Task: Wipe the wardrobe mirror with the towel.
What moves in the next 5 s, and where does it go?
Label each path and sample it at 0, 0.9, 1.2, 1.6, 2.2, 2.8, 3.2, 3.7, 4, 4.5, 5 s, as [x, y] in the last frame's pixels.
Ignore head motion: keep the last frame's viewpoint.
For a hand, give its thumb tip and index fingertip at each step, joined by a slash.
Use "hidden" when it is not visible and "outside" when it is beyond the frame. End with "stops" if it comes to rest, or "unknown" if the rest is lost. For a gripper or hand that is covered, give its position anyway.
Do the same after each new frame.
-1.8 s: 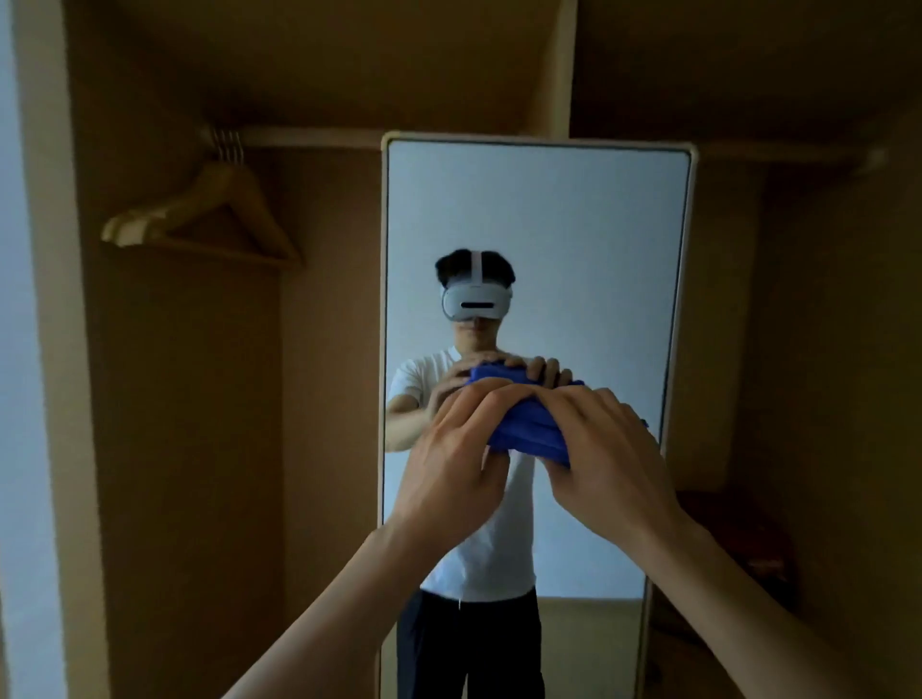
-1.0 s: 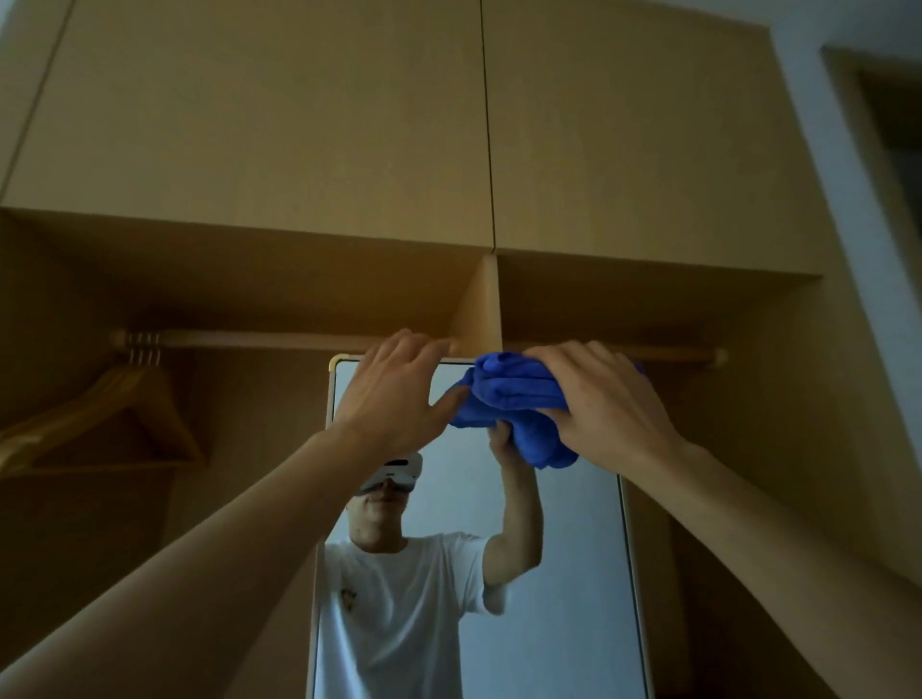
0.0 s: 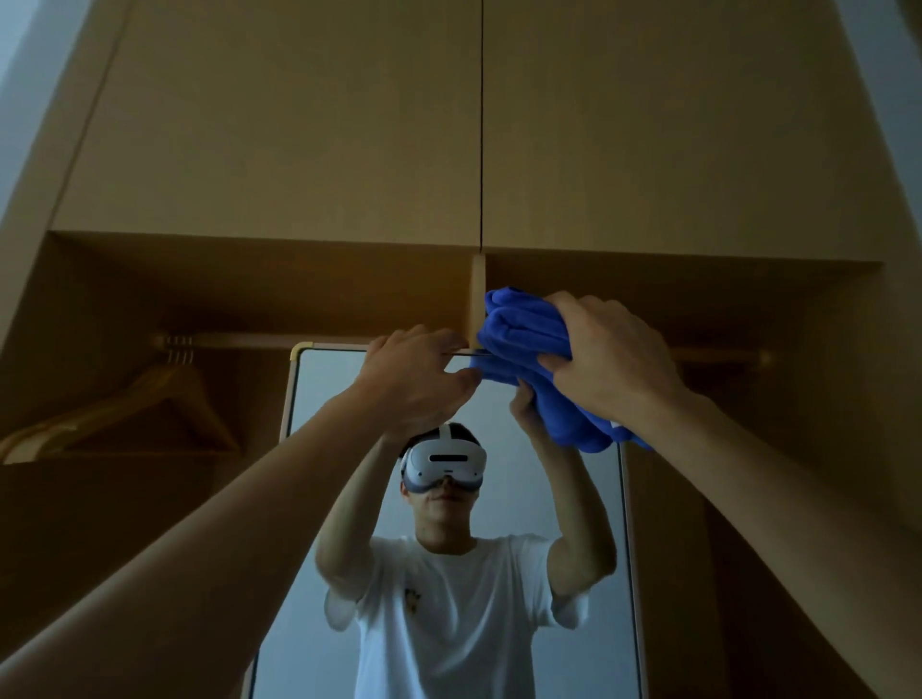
blue towel: [547, 346] [574, 334] [491, 330] [619, 343] [523, 340] [421, 334] [572, 348] [383, 338] [494, 344] [341, 341] [369, 343]
left hand: [478, 364]/[463, 343] [419, 357]/[429, 329] [417, 359]/[423, 346] [400, 360]/[396, 334] [378, 364]/[378, 332] [366, 360]/[367, 342] [368, 369]/[367, 325] [336, 379]/[326, 328] [321, 386]/[307, 333] [310, 409]/[300, 348] [303, 420]/[312, 365]
right hand: [538, 348]/[541, 312] [547, 331]/[552, 321] [470, 323]/[473, 310] [594, 334]/[597, 321] [509, 331]/[510, 320] [407, 324]/[409, 312] [556, 335]/[558, 324] [367, 325]/[371, 312] [468, 325]/[474, 314] [321, 323]/[326, 308] [352, 325]/[356, 313]

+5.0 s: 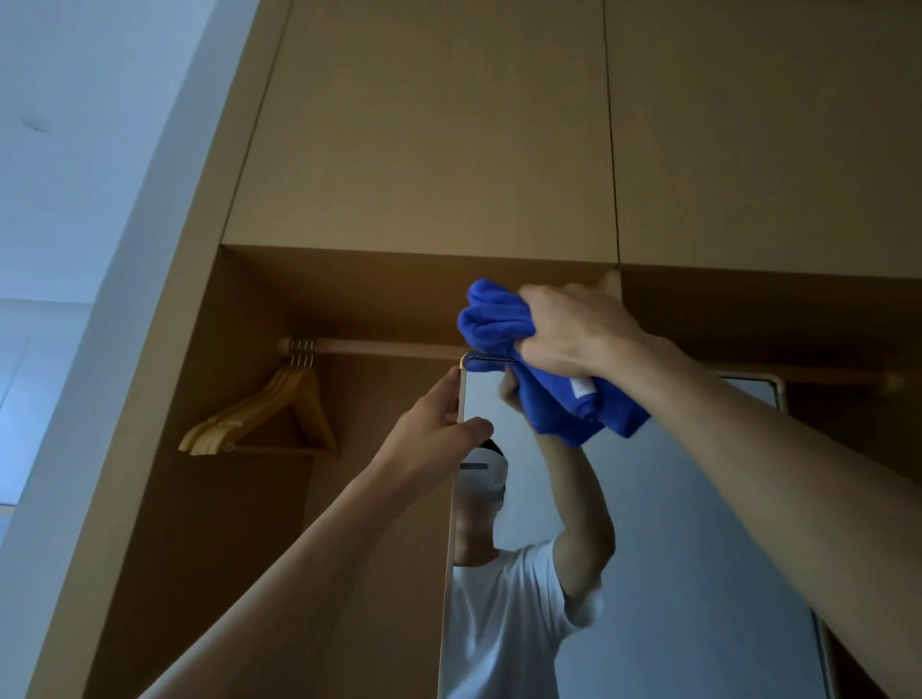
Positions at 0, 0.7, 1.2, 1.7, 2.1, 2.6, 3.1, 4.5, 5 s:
blue towel: [540, 356] [465, 325] [384, 379] [446, 418] [447, 449] [445, 490] [433, 687] outside outside
left hand: [490, 429]/[499, 376] [442, 341]/[441, 334] [381, 347]/[339, 336] [462, 381]/[427, 358] [466, 404]/[437, 389] [463, 437]/[433, 406] [459, 599]/[424, 527] outside outside
right hand: [524, 338]/[529, 327] [439, 304]/[451, 287] [449, 340]/[461, 327] [514, 357]/[501, 360] [515, 356]/[498, 359] [512, 375]/[496, 342] [461, 490]/[433, 480] outside/[417, 659] outside/[434, 646]

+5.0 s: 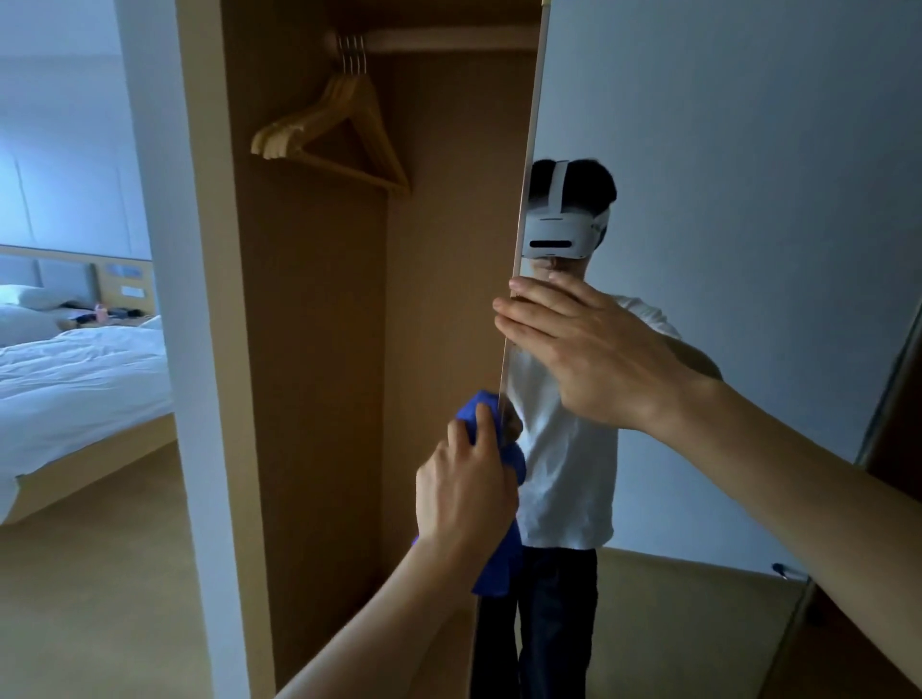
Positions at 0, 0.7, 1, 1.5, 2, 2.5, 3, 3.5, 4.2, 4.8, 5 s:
blue towel: [487, 493] [483, 544] [479, 576] [472, 662] [477, 581] [472, 613] outside outside outside outside outside
left hand: [498, 450]/[478, 393] [491, 502]/[472, 445] [485, 531]/[469, 471] [474, 623]/[461, 564] [482, 557]/[464, 501] [475, 592]/[461, 535] [464, 683]/[457, 623] outside/[454, 657] outside outside outside
right hand: [548, 344]/[502, 315] [526, 401]/[491, 378] [520, 438]/[486, 411] [515, 472]/[484, 441] [510, 499]/[486, 467] [503, 521]/[485, 493] [508, 600]/[479, 572] [532, 687]/[499, 656] outside outside outside

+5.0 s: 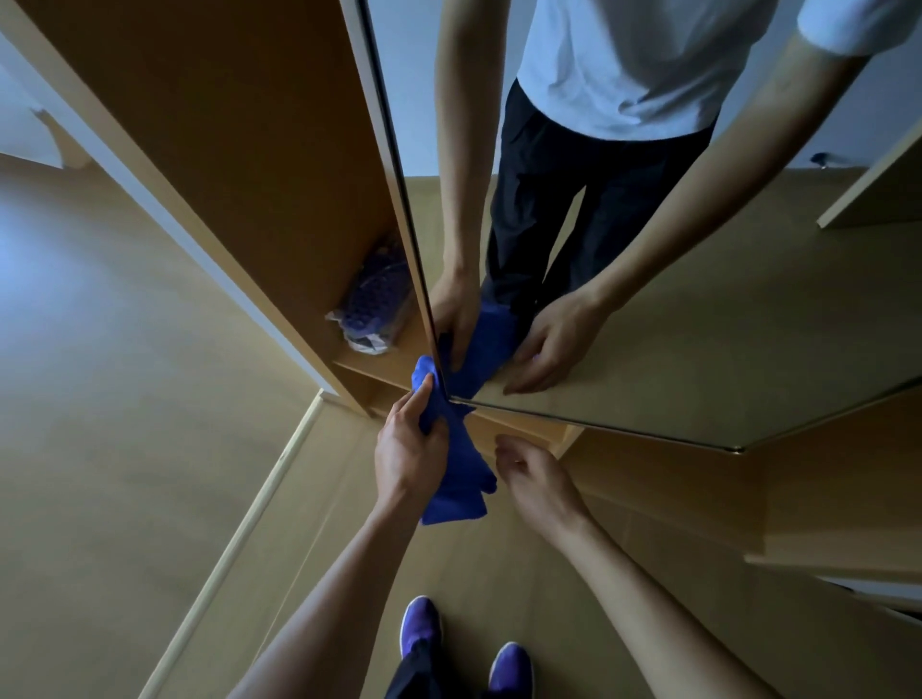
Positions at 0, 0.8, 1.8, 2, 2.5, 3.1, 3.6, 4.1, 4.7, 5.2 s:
blue towel: [451, 447] [462, 457] [500, 490] [461, 481] [557, 500] [585, 513] [502, 486] [535, 498] [595, 505] [620, 515]
left hand: [434, 421]/[433, 370] [433, 413]/[444, 378] [423, 428]/[439, 407] [421, 425]/[435, 406] [422, 429]/[435, 401] [428, 422]/[437, 410] [440, 416]/[443, 416] [469, 438]/[441, 402] [582, 465]/[586, 453] [584, 466]/[604, 455]
right hand: [499, 452]/[492, 432] [463, 423]/[443, 411] [511, 467]/[501, 440] [467, 453]/[456, 430] [575, 485]/[568, 478] [611, 492]/[596, 461] [528, 458]/[499, 445] [555, 475]/[537, 459] [614, 483]/[586, 466] [640, 496]/[622, 474]

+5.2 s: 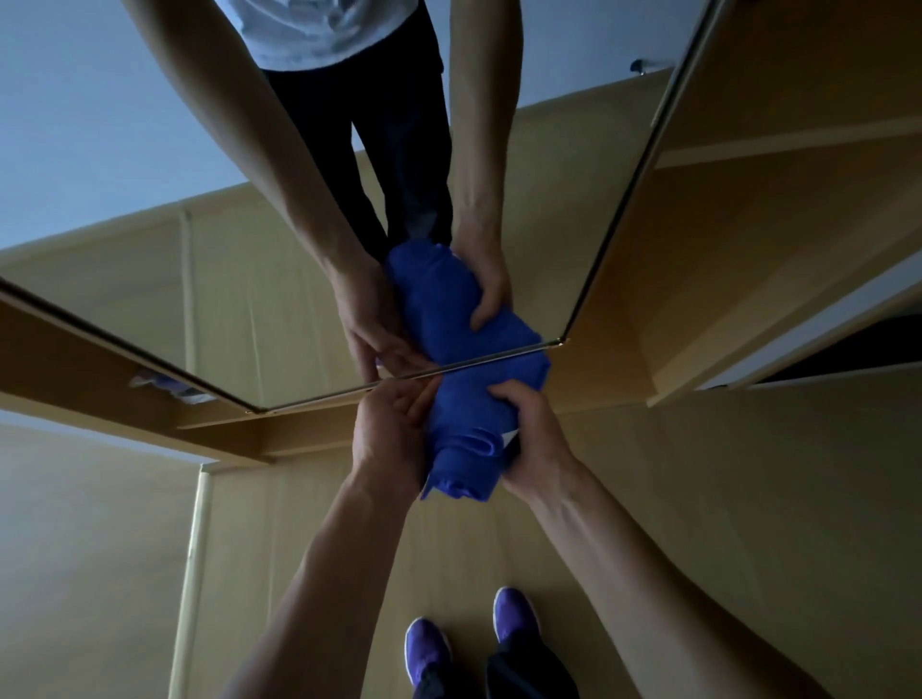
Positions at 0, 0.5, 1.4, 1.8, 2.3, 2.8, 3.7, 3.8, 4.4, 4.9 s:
blue towel: [478, 419] [567, 393] [625, 361] [633, 346] [734, 205] outside hidden hidden hidden hidden
left hand: [424, 392]/[441, 372] [438, 394]/[450, 371] [515, 389]/[518, 370] [522, 393]/[533, 381] [588, 344]/[624, 321] outside unknown
right hand: [485, 392]/[465, 381] [570, 368]/[572, 353] [623, 324]/[615, 312] [636, 319]/[637, 321] [733, 139]/[781, 171] outside unknown

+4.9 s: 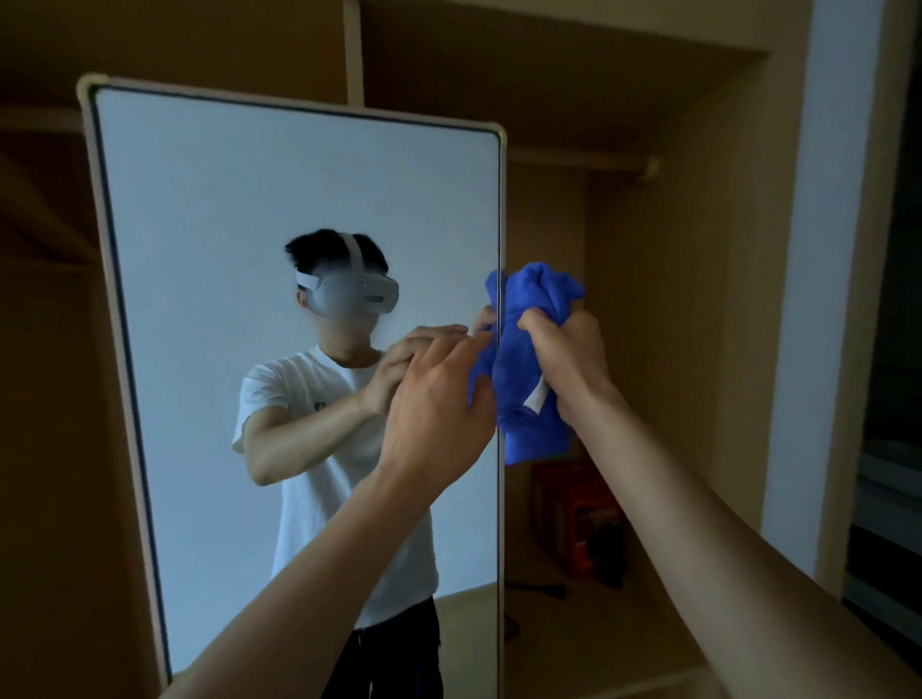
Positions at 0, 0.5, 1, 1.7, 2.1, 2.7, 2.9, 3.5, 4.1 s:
blue towel: [534, 360] [537, 470] [537, 307] [540, 239] [543, 331] [543, 155] [536, 151] [417, 109] [479, 107]
left hand: [475, 378]/[484, 332] [476, 216]/[470, 158] [476, 147]/[472, 108] [440, 143]/[474, 98] [440, 134]/[472, 99] [422, 148]/[454, 90] [378, 140]/[394, 90] [208, 110]/[222, 76] [178, 131]/[190, 70]
right hand: [527, 319]/[520, 323] [544, 401]/[526, 423] [530, 270]/[531, 280] [531, 194]/[533, 211] [532, 283]/[530, 291] [518, 118]/[519, 95] [502, 107]/[511, 93] [356, 83]/[374, 77] [424, 84]/[448, 82]

